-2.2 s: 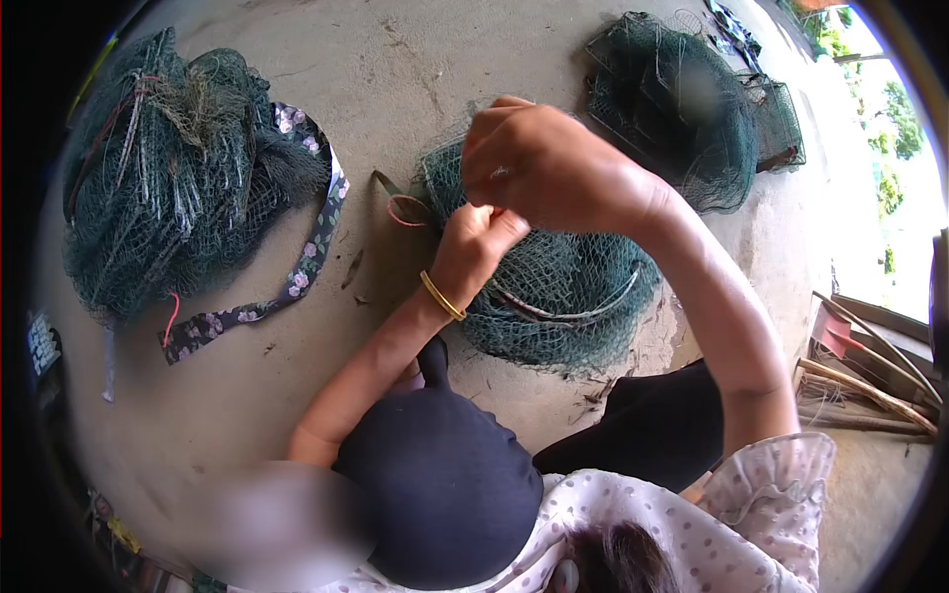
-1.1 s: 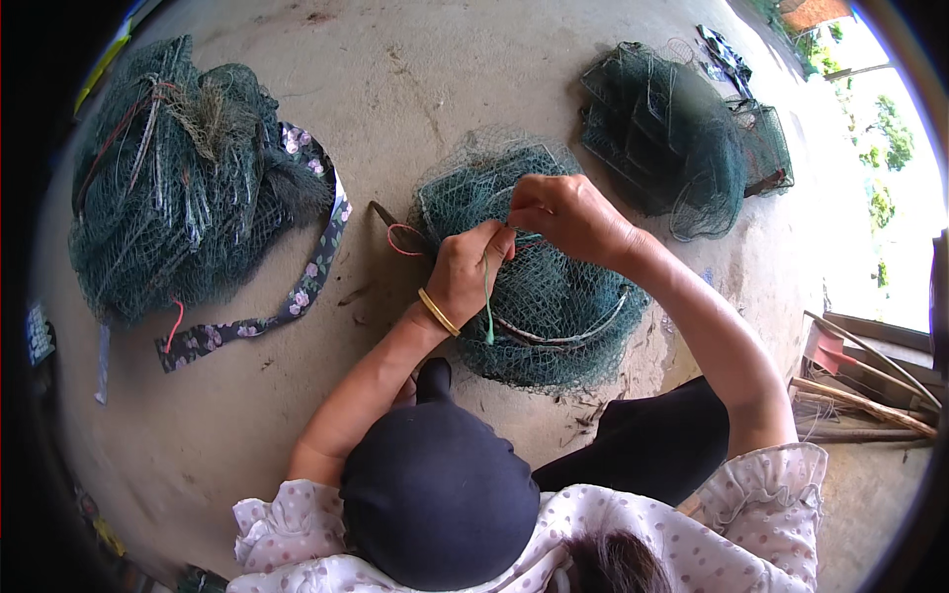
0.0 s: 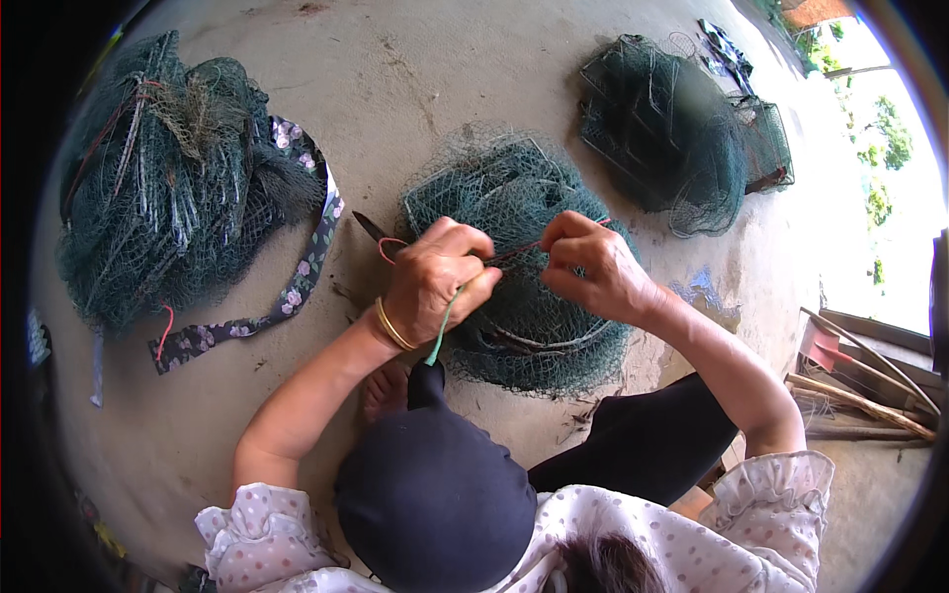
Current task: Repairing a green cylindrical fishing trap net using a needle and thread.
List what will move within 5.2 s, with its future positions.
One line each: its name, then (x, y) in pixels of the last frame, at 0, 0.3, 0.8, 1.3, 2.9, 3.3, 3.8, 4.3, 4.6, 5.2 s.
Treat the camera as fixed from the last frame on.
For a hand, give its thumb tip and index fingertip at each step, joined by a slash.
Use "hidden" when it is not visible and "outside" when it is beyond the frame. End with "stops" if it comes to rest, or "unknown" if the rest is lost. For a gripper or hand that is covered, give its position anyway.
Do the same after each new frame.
folded green net trap with red cord: (516, 267) (517, 258) (517, 259) (522, 271) (505, 267) (510, 265) outside (74, 200) hidden hidden
left hand: (494, 275)/(476, 279) (451, 204)/(462, 258) (502, 251)/(487, 272) (516, 281)/(518, 273) (451, 284)/(438, 278) (473, 330)/(454, 299) unknown
right hand: (552, 268)/(561, 268) (534, 238)/(531, 257) (540, 283)/(549, 277) (525, 267)/(528, 244) (527, 255)/(520, 246) (592, 192)/(562, 210) outside unknown

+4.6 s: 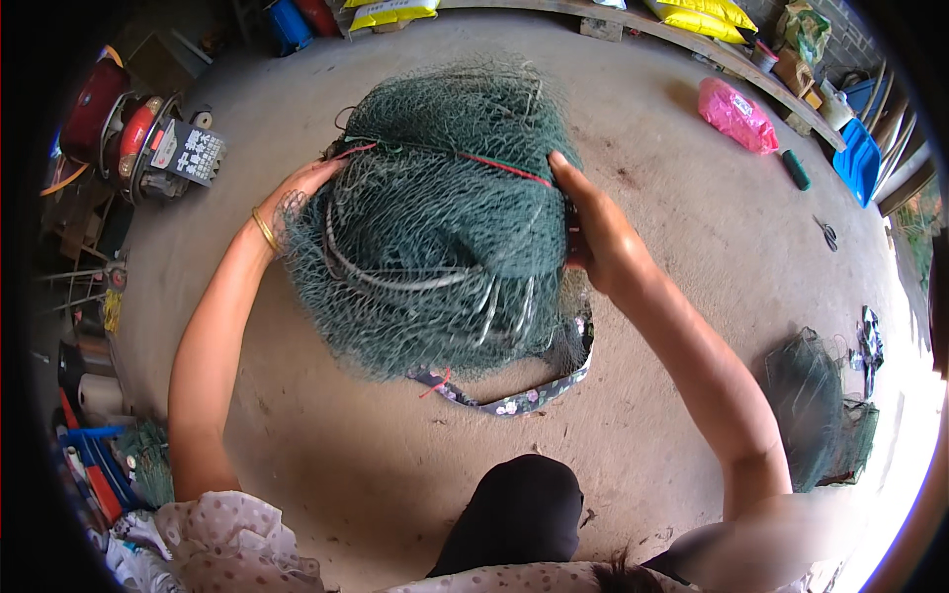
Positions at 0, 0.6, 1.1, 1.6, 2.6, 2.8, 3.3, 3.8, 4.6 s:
folded green net trap with red cord: (437, 222) (462, 206) (460, 204) (478, 235) (685, 293) stops
long green cylindrical net trap: (796, 422) (796, 422) (796, 422) (796, 422) (807, 429) (787, 419) (723, 394) (735, 378) (778, 425)
left hand: (344, 159)/(364, 165) (415, 198)/(397, 168) (413, 220)/(402, 181) (374, 193)/(381, 153) (719, 216)/(704, 184) (752, 315)/(732, 305) (656, 100)/(618, 83) (654, 90)/(659, 108) (769, 411)/(738, 397)
right hand: (559, 157)/(532, 200) (478, 215)/(488, 153) (463, 236)/(478, 183) (447, 214)/(466, 173) (776, 391)/(784, 378) (741, 378)/(748, 364) (824, 461)/(827, 453) (819, 438)/(822, 432) (739, 458)/(754, 432)

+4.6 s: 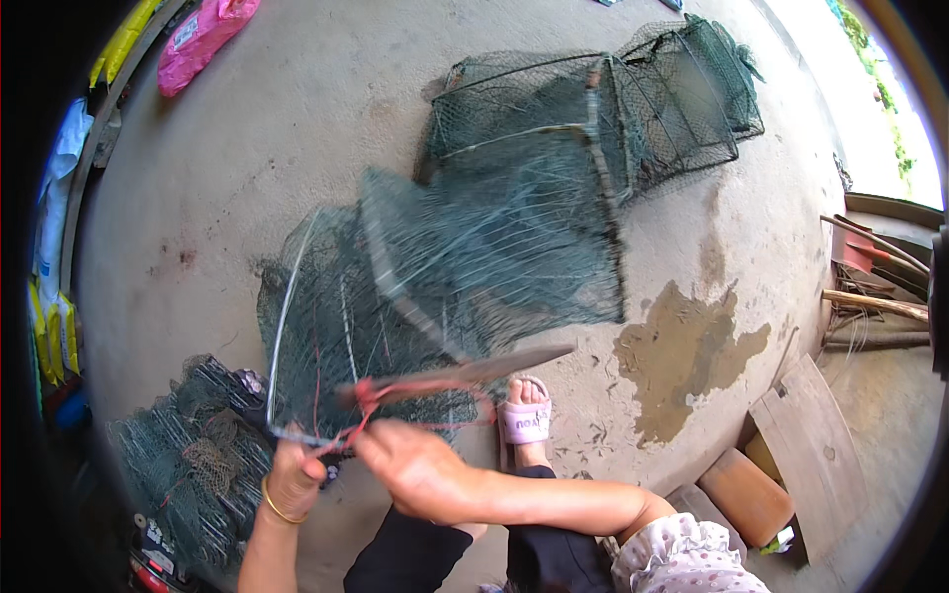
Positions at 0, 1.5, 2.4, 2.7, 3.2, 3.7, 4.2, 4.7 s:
long green cylindrical net trap: (497, 245) (660, 31) hidden hidden hidden hidden hidden outside
right hand: (391, 467)/(367, 436) (330, 279)/(343, 256) unknown

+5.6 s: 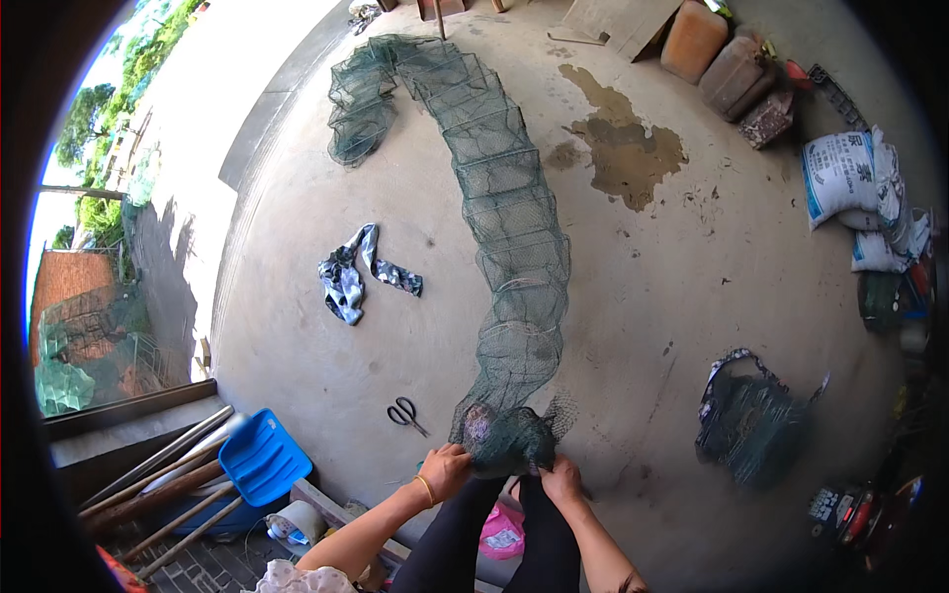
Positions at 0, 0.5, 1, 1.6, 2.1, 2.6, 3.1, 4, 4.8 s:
long green cylindrical net trap: (504, 208) (480, 209) (451, 342) (510, 301) (493, 270) (497, 255) (484, 280) (496, 353) (496, 353)
left hand: (461, 475)/(461, 468) (447, 518)/(450, 516) (507, 585)/(507, 584) (565, 506)/(566, 507) (549, 428)/(539, 412) (566, 424)/(536, 430) (480, 507)/(476, 504) (447, 486)/(445, 486) (412, 483)/(401, 485)
right hand: (531, 464)/(540, 462) (557, 420)/(551, 412) (513, 287)/(500, 262) (480, 162)/(485, 156) (546, 210)/(531, 204) (587, 337)/(580, 334) (526, 310)/(520, 302) (521, 371)/(509, 371) (511, 393)/(498, 395)

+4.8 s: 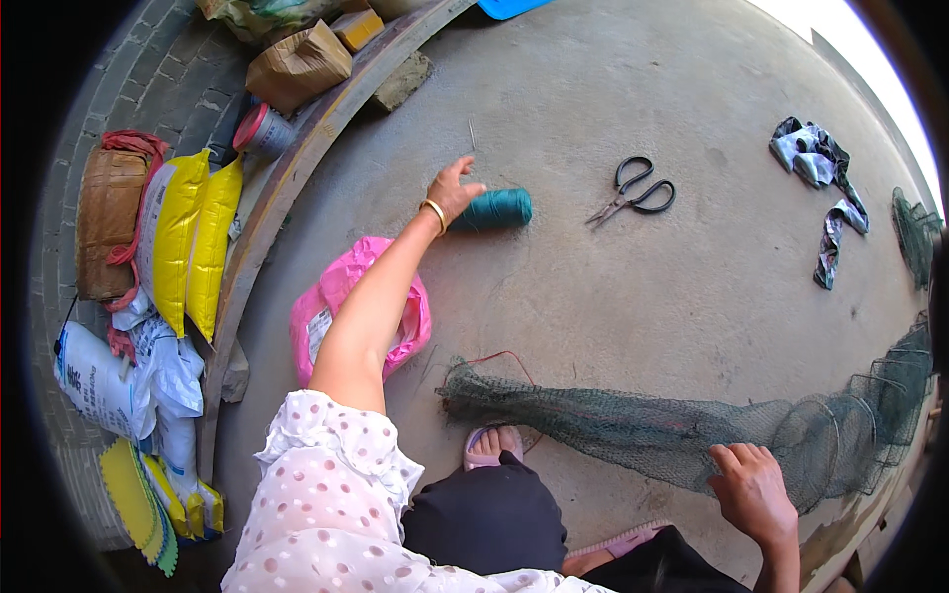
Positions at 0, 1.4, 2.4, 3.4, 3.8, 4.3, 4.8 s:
long green cylindrical net trap: (771, 442) (771, 442) (771, 442) (771, 442) (771, 442) (778, 465) (780, 457)
metal needle with thread: (472, 135) (602, 83) hidden hidden (825, 580) (784, 497) (800, 485)
left hand: (475, 182)/(471, 159) (580, 100)/(586, 98) unknown
right hand: (717, 484)/(720, 456) (811, 441)/(819, 421) unknown

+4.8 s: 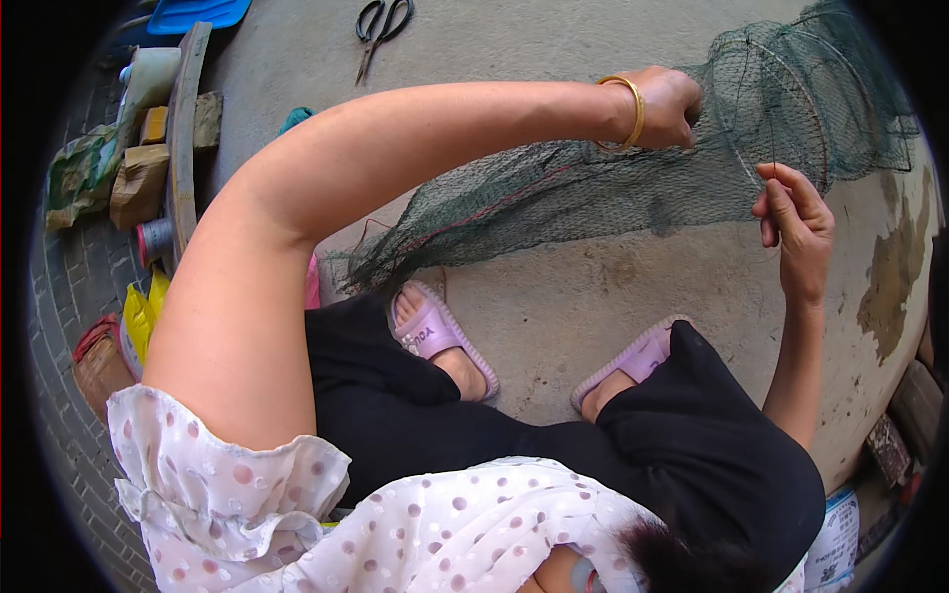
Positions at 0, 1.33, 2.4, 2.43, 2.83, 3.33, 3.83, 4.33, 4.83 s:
long green cylindrical net trap: (719, 133) (757, 126) (754, 137) (754, 137) (754, 129) stops
metal needle with thread: (774, 151) (709, 191) (748, 183) (748, 183) (742, 166) (738, 179) (749, 176) (742, 170) (740, 172)
left hand: (693, 144)/(681, 114) (688, 137)/(679, 133) (710, 145)/(708, 123) stops
right hand: (769, 182)/(756, 166) (724, 214)/(714, 206) (766, 224)/(758, 216) (764, 222)/(757, 215) (753, 202)/(748, 198) (751, 204)/(744, 195) (766, 219)/(757, 211) (756, 204)/(747, 199) (754, 197)/(744, 189)

